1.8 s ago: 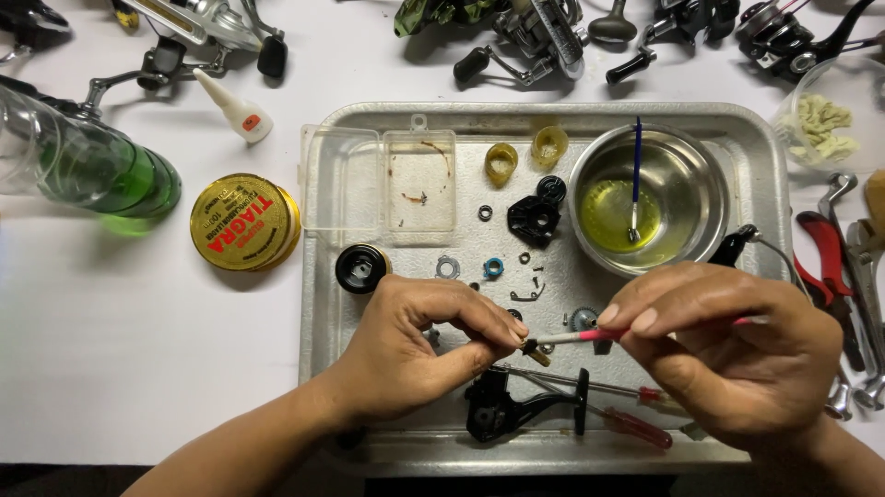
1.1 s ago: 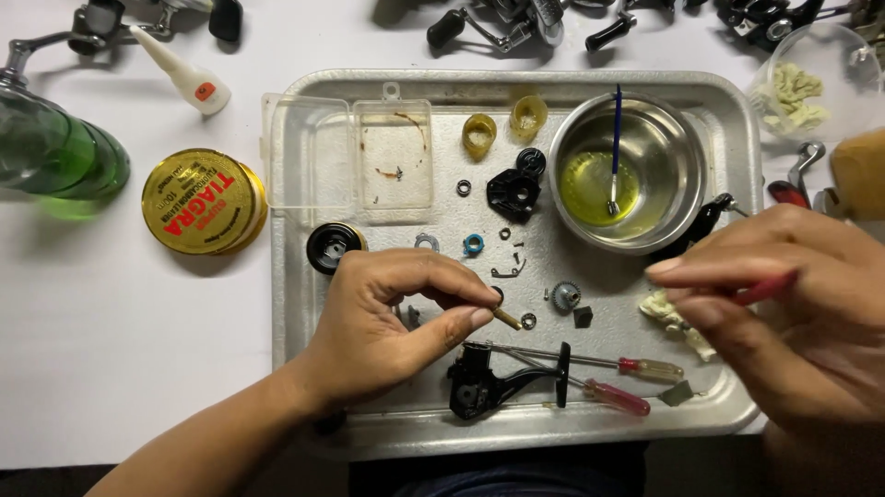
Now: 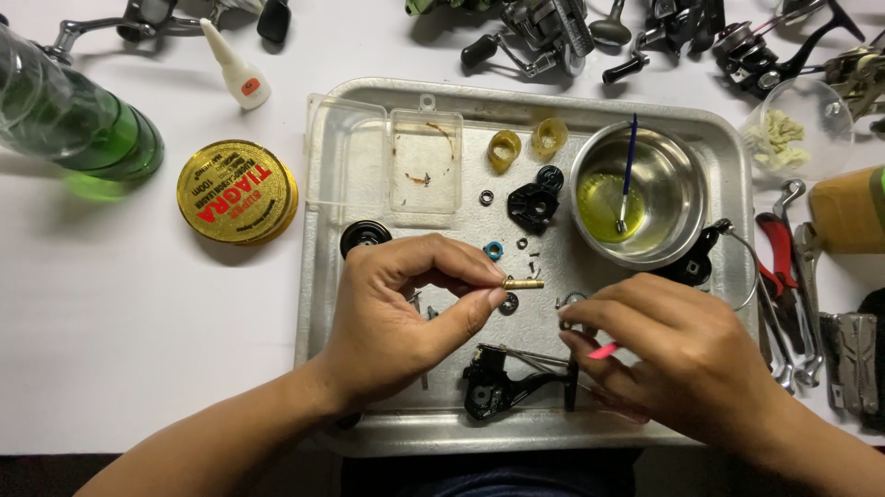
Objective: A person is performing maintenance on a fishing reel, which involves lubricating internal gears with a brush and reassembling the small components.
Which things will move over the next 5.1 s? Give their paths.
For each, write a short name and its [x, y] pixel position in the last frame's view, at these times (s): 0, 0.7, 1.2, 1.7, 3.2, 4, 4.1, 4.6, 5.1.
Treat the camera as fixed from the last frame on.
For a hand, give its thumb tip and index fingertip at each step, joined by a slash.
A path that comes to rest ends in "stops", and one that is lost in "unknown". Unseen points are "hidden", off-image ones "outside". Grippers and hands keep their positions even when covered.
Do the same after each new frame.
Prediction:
pink-handled brush: [604, 351] [681, 347] [676, 355] [646, 348] [758, 343] [688, 346] [684, 348] [674, 357] [809, 207]
brass pinion gear shaft: [520, 284] [552, 330] [548, 331] [539, 339] [540, 317] [525, 307] [527, 309] [526, 322] [541, 324]
small steel ball bearing: [566, 324] [574, 337] [568, 335] [544, 339] [529, 312] [520, 304] [522, 306] [524, 318] [531, 320]
left hand: [500, 292]/[496, 292] [529, 331]/[518, 331] [532, 339]/[523, 336] [541, 347]/[531, 348] [518, 311]/[522, 303] [507, 300]/[514, 300] [508, 301]/[515, 302] [513, 311]/[522, 311] [516, 320]/[515, 314]
right hand: [563, 334]/[566, 318] [569, 353]/[576, 323] [563, 344]/[572, 331] [536, 353]/[547, 334] [815, 363]/[701, 319] [636, 355]/[680, 352] [625, 354]/[665, 354] [605, 359]/[643, 359] [775, 221]/[844, 152]

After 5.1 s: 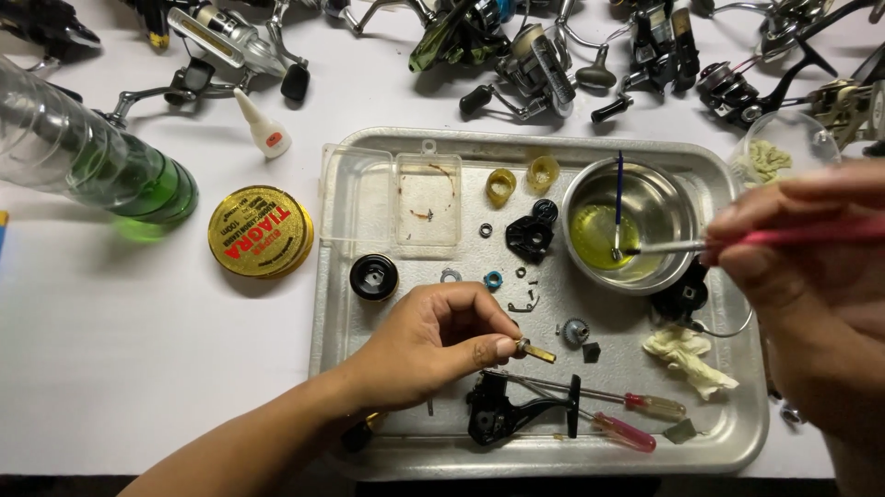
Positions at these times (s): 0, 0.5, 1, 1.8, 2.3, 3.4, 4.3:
pink-handled brush: [767, 239] [471, 168] [460, 173] [588, 140] [630, 132] [607, 272] [633, 174]
brass pinion gear shaft: [535, 351] [525, 328] [521, 314] [525, 324] [523, 323] [531, 339] [529, 350]
small steel ball bearing: [523, 347] [513, 325] [508, 311] [515, 319] [513, 318] [522, 335] [521, 345]
left hand: [512, 347]/[511, 341] [505, 329]/[506, 314] [502, 315]/[503, 308] [505, 319]/[508, 311] [504, 316]/[501, 316] [511, 333]/[506, 329] [510, 344]/[504, 336]
right hand: [740, 251]/[793, 189] [491, 182]/[499, 171] [493, 181]/[504, 177] [561, 167]/[581, 151] [605, 155]/[615, 124] [605, 288]/[604, 272] [606, 202]/[607, 155]

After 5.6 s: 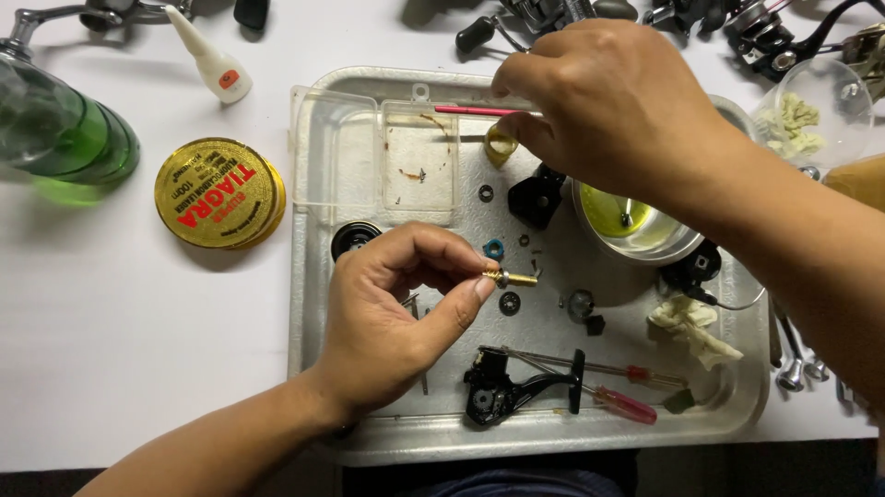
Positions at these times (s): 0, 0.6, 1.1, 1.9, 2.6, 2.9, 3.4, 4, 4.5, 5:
brass pinion gear shaft: [512, 277] [458, 233] [492, 250] [543, 307] [541, 308] [540, 305] [536, 304] [526, 306] stops
small steel ball bearing: [502, 277] [448, 235] [482, 249] [530, 306] [531, 305] [528, 303] [524, 303] stops
small metal sleeve: hidden hidden [567, 289] [558, 308] [559, 309] [556, 309] [561, 307] [678, 291] [686, 302] [691, 310]
left hand: [490, 281]/[482, 273] [432, 246]/[411, 238] [471, 261]/[448, 249] [520, 311]/[501, 311] [518, 311]/[501, 310] [517, 307]/[500, 307] [512, 302]/[490, 297] [502, 305]/[485, 301] [504, 310]/[486, 304] [505, 312]/[486, 305]
right hand: [513, 122]/[525, 93] [471, 255]/[499, 267] [580, 301]/[582, 283] [565, 325]/[567, 305] [567, 322]/[574, 305] [561, 329]/[565, 307] [577, 316]/[581, 301] [690, 311]/[709, 297] [675, 346]/[694, 321] [716, 370]/[726, 350]

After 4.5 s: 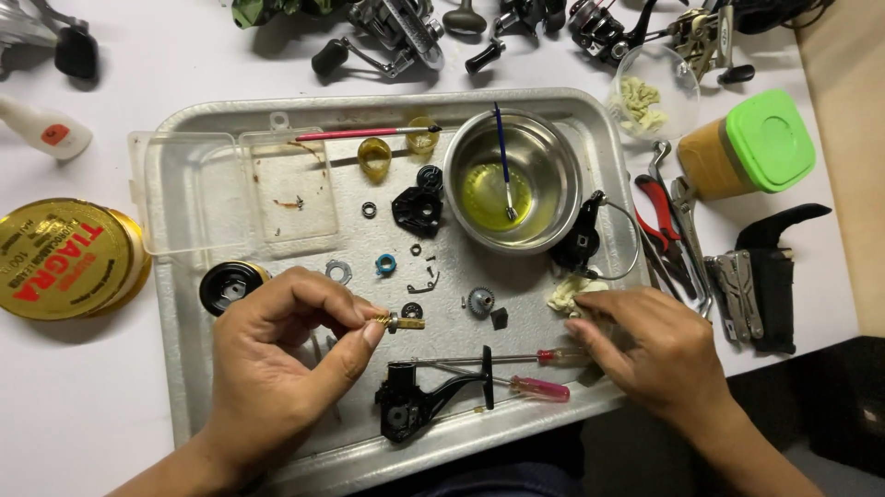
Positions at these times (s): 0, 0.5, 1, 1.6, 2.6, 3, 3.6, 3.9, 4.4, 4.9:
brass pinion gear shaft: [401, 322] [403, 323] [403, 325] [403, 327] [405, 325] [405, 327] [404, 327] [405, 328] [404, 329] [405, 340]
small steel ball bearing: [391, 322] [395, 323] [395, 325] [395, 326] [397, 326] [396, 327] [397, 326] [397, 327] [397, 327] [397, 338]
small metal sleeve: [569, 284] [585, 289] hidden hidden hidden hidden [578, 303] [557, 312] [517, 330] [473, 349]
crumpled pale yellow rag: [574, 294] [583, 304] [577, 293] [560, 296] [571, 306] [568, 304] [562, 307] [552, 317] [516, 323] [516, 323]
left hand: [379, 329]/[356, 327] [380, 330]/[358, 328] [382, 329]/[360, 329] [380, 329]/[361, 329] [384, 330]/[361, 331] [384, 331]/[362, 332] [383, 330]/[361, 330] [386, 330]/[366, 329] [386, 330]/[370, 330] [388, 340]/[368, 344]
right hand: [570, 327]/[582, 300] [614, 340]/[619, 320] [612, 297]/[614, 286] [573, 308]/[585, 298] [582, 332]/[600, 306] [585, 319]/[604, 319] [581, 323]/[581, 308] [584, 317]/[584, 307] [590, 347]/[587, 334] [475, 359]/[475, 339]

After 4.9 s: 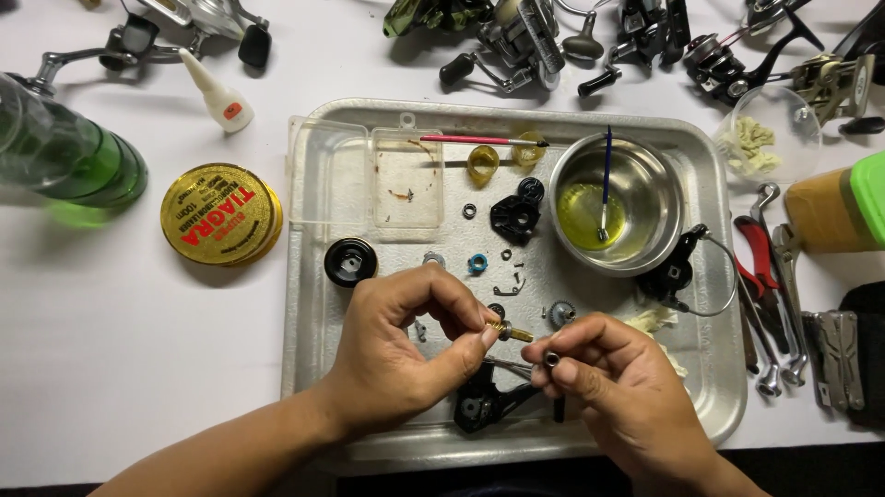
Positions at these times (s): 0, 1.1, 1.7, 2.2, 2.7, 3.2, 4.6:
brass pinion gear shaft: [512, 333] [523, 348] [527, 352] [528, 351] [518, 353] [521, 355] [606, 309]
small steel ball bearing: [505, 330] [514, 345] [520, 350] [521, 350] [523, 353] [524, 355] [606, 309]
small metal sleeve: [552, 359] [545, 351] [548, 354] [548, 356] [532, 354] [535, 355] [617, 308]
left hand: [495, 330]/[477, 330] [502, 350]/[486, 354] [509, 357]/[489, 361] [506, 352]/[489, 353] [512, 360]/[494, 361] [515, 365]/[493, 362] [403, 332]/[460, 305]
right hand: [555, 368]/[556, 349] [544, 368]/[555, 349] [549, 373]/[563, 356] [543, 378]/[556, 350] [530, 367]/[539, 345] [530, 359]/[538, 343] [620, 314]/[625, 297]

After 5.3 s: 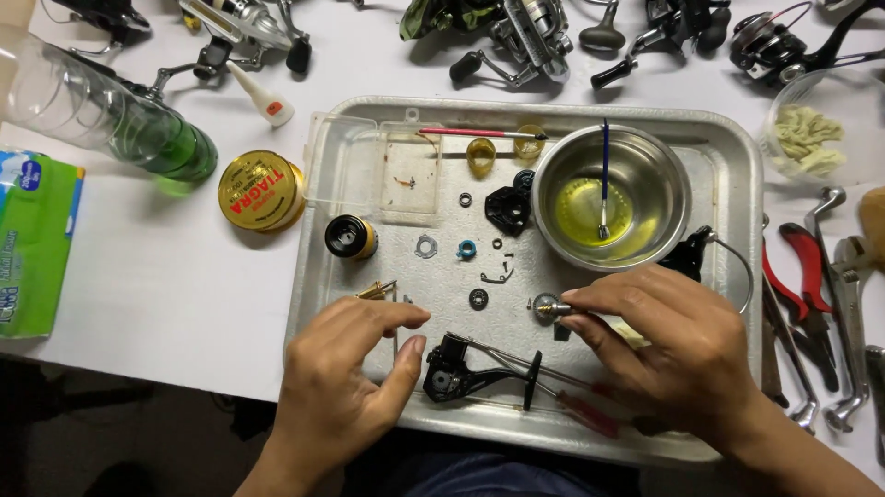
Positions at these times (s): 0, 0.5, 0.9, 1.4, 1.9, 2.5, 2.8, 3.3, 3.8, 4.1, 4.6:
brass pinion gear shaft: [553, 309] [610, 296] [595, 306] [581, 323] [579, 318] [595, 327] [574, 327] [555, 334] [568, 320] [551, 321] [573, 318]
small steel ball bearing: [553, 309] [610, 296] [595, 306] [581, 323] [577, 318] [592, 327] [571, 327] [554, 334] [566, 319] [550, 321] [571, 318]
small metal sleeve: [563, 309] [621, 296] [605, 306] [591, 324] [587, 319] [602, 329] [581, 328] [563, 335] [576, 320] [558, 322] [580, 319]
left hand: [420, 337]/[424, 320] [488, 406]/[435, 339] [457, 392]/[446, 333] [434, 381]/[443, 336] [439, 381]/[449, 331] [427, 384]/[438, 351] [439, 402]/[439, 367] [436, 398]/[430, 376] [443, 393]/[436, 360] stops
right hand: [563, 314]/[570, 303] [620, 302]/[625, 288] [604, 312]/[614, 295] [601, 328]/[601, 309] [598, 321]/[600, 307] [607, 328]/[617, 319] [587, 330]/[595, 315] [572, 336]/[572, 322] [580, 324]/[591, 313] [567, 325]/[570, 315] [589, 330]/[588, 312]

